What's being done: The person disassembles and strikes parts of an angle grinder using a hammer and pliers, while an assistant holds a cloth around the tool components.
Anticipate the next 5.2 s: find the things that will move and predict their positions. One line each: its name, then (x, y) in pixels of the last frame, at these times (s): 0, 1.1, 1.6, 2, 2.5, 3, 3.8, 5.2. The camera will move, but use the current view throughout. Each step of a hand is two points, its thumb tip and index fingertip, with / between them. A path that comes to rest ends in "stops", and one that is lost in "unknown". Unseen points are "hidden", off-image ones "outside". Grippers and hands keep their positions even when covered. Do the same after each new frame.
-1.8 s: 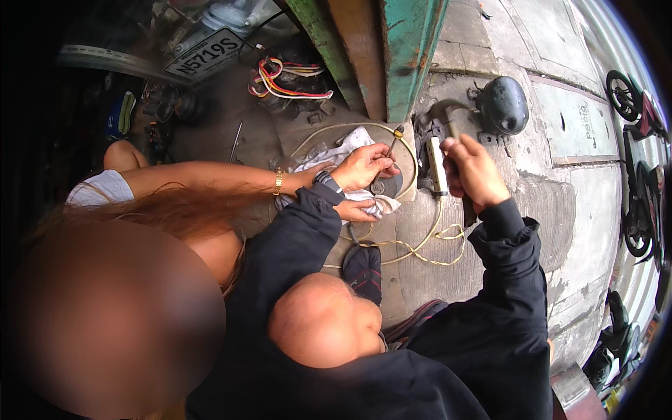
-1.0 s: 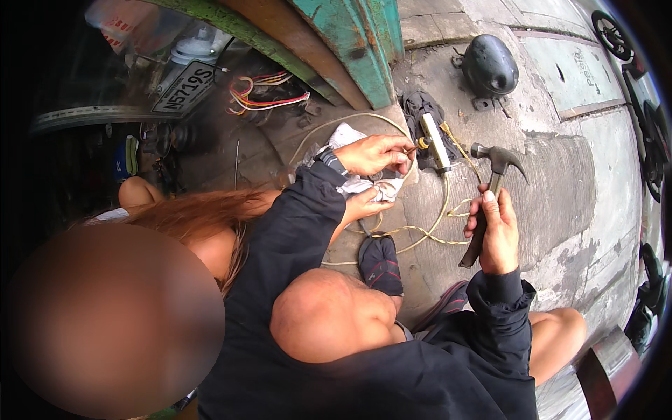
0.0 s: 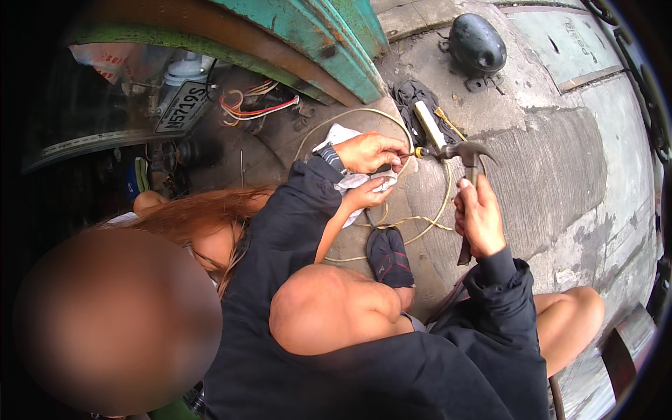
claw hammer: (470, 187) (451, 176) (495, 135) (534, 128) (504, 118) (426, 132) (480, 162) (456, 187)
yellow and black screwdriver: (412, 154) (393, 138) (395, 146) (393, 147) (386, 137) (370, 126) (392, 137) (360, 136)
left hand: (397, 161)/(402, 160) (385, 152)/(392, 151) (384, 156)/(391, 152) (382, 156)/(389, 151) (378, 149)/(382, 148) (370, 142)/(372, 143) (386, 148)/(391, 150) (364, 155)/(360, 152)
right hand: (468, 176)/(462, 183) (450, 164)/(449, 171) (491, 134)/(484, 140) (533, 116)/(526, 128) (494, 109)/(483, 114) (413, 129)/(417, 141) (475, 152)/(473, 163) (456, 176)/(447, 185)

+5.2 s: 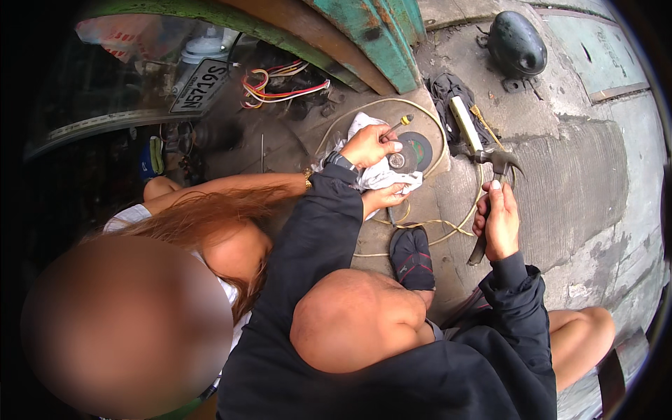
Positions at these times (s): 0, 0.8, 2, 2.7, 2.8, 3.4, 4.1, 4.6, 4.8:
claw hammer: (494, 194) (442, 177) (432, 154) (432, 156) (432, 156) (445, 173) (441, 205) stops
yellow and black screwdriver: (396, 127) (387, 137) (377, 143) (372, 139) (371, 138) (379, 137) (378, 145) (380, 140) (388, 144)
left hand: (398, 148)/(394, 143) (387, 154)/(376, 136) (386, 161)/(376, 157) (385, 161)/(374, 150) (384, 160)/(373, 149) (393, 175)/(375, 139) (392, 183)/(374, 140) (392, 183)/(377, 148) (396, 187)/(385, 153)
right hand: (495, 183)/(484, 190) (421, 181)/(434, 174) (406, 155)/(423, 147) (406, 160)/(422, 150) (405, 160)/(422, 150) (432, 172)/(445, 164) (409, 168)/(405, 156) (403, 153)/(403, 138) (409, 157)/(412, 143)

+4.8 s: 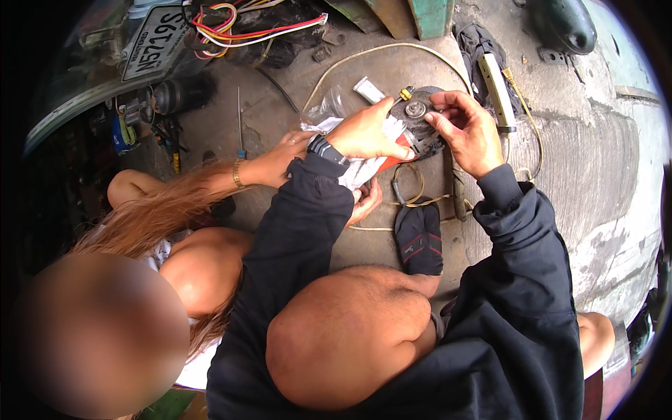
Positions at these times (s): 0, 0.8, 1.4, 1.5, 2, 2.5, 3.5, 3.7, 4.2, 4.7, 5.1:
claw hammer: (457, 176) (457, 176) (457, 176) (457, 176) (457, 176) (457, 176) (514, 168) (560, 172) (553, 178) (557, 147) (549, 121)
yellow and black screwdriver: (399, 100) (404, 105) (402, 98) (412, 101) (396, 99) (407, 67) (485, 98) (466, 77) (463, 77) (460, 77) (469, 83)
red angle grinder with disc: (404, 134) (408, 140) (410, 129) (421, 131) (413, 131) stops
left hand: (409, 156)/(394, 109) (411, 160)/(400, 115) (407, 153)/(384, 96) (412, 149)/(398, 99) (405, 147)/(399, 89) (398, 91)/(403, 76) (470, 109)/(479, 103) (457, 88)/(467, 94) (456, 88)/(462, 91) (455, 91)/(461, 93) (461, 94)/(466, 98)
right hand: (430, 120)/(434, 102) (436, 122)/(438, 107) (433, 169)/(441, 187) (438, 201)/(448, 201) (331, 335)/(352, 306) (489, 240)/(493, 232) (511, 154)/(508, 166) (562, 162)/(545, 157) (557, 168)/(540, 172) (558, 142)/(541, 150) (548, 113)/(536, 131)

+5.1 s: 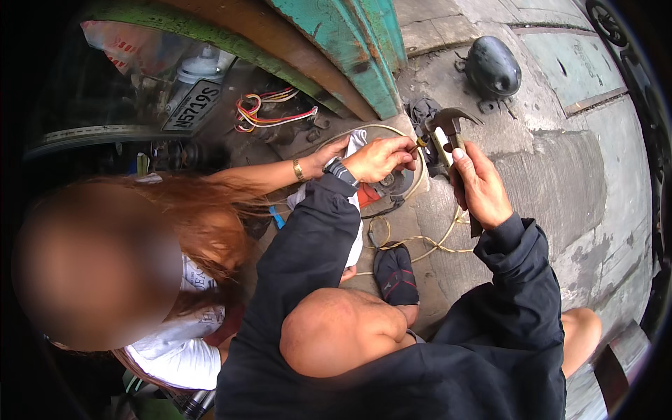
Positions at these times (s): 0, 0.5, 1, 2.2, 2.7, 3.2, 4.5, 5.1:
claw hammer: (460, 157) (478, 149) (468, 148) (448, 210) (452, 207) (461, 204) (505, 185) (555, 201)
yellow and black screwdriver: (415, 147) (419, 144) (417, 141) (371, 163) (372, 164) (358, 154) (434, 165) (434, 164)
left hand: (409, 156)/(414, 158) (412, 155)/(414, 157) (409, 154)/(413, 156) (376, 173)/(371, 167) (375, 177)/(369, 177) (360, 164)/(368, 167) (424, 169)/(428, 170) (424, 170)/(427, 173)
right hand: (457, 153)/(455, 167) (476, 143)/(470, 151) (462, 146)/(464, 158) (440, 208)/(443, 213) (443, 207)/(446, 210) (451, 198)/(452, 204) (509, 179)/(496, 178) (539, 184)/(533, 180)

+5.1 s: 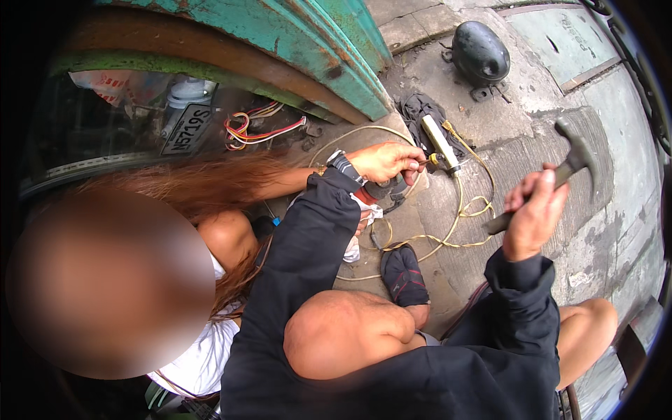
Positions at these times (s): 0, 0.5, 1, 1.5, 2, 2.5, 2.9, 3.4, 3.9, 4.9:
claw hammer: (551, 183) (483, 192) (535, 142) (505, 131) (509, 106) (455, 139) (471, 104) (509, 145) (499, 216) (468, 163)
yellow and black screwdriver: (426, 160) (425, 160) (416, 155) (417, 145) (405, 148) (402, 143) (392, 147) (415, 151) (428, 177) (414, 157)
left hand: (417, 167)/(421, 170) (418, 164)/(421, 167) (407, 163)/(411, 163) (408, 155)/(412, 156) (400, 157)/(404, 159) (399, 154)/(401, 157) (395, 153)/(397, 158) (407, 163)/(413, 164) (419, 182)/(425, 183) (407, 167)/(413, 168)
right hand: (534, 167)/(528, 163) (517, 174)/(514, 178) (528, 138)/(524, 144) (494, 129)/(492, 135) (500, 99)/(499, 108) (452, 120)/(455, 128) (462, 98)/(465, 108) (496, 137)/(494, 145) (497, 210)/(487, 213) (468, 146)/(462, 161)

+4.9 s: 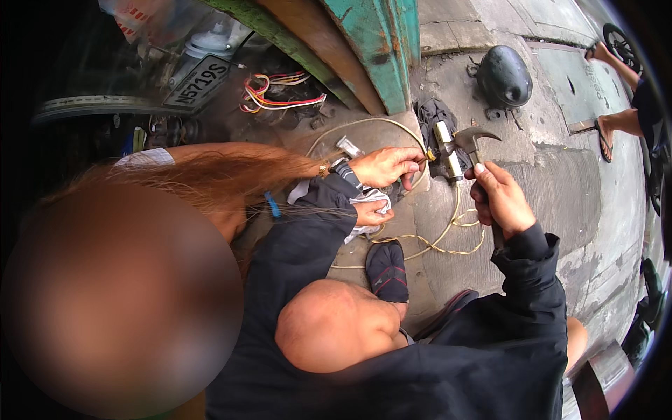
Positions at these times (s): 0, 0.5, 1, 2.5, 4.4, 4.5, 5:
claw hammer: (480, 176) (549, 136) (529, 121) (501, 127) (484, 220) stops
yellow and black screwdriver: (424, 159) (417, 156) (410, 155) (402, 154) (428, 173) (427, 169) (419, 157)
left hand: (416, 167)/(420, 168) (409, 166)/(412, 169) (405, 164)/(408, 168) (400, 164)/(403, 167) (420, 178)/(424, 181) (418, 176)/(423, 178) (416, 164)/(420, 167)
right hand: (484, 161)/(474, 173) (541, 127)/(531, 132) (526, 109)/(514, 116) (495, 120)/(490, 127) (488, 215)/(473, 215) (484, 216)/(471, 217) (482, 213)/(471, 212)

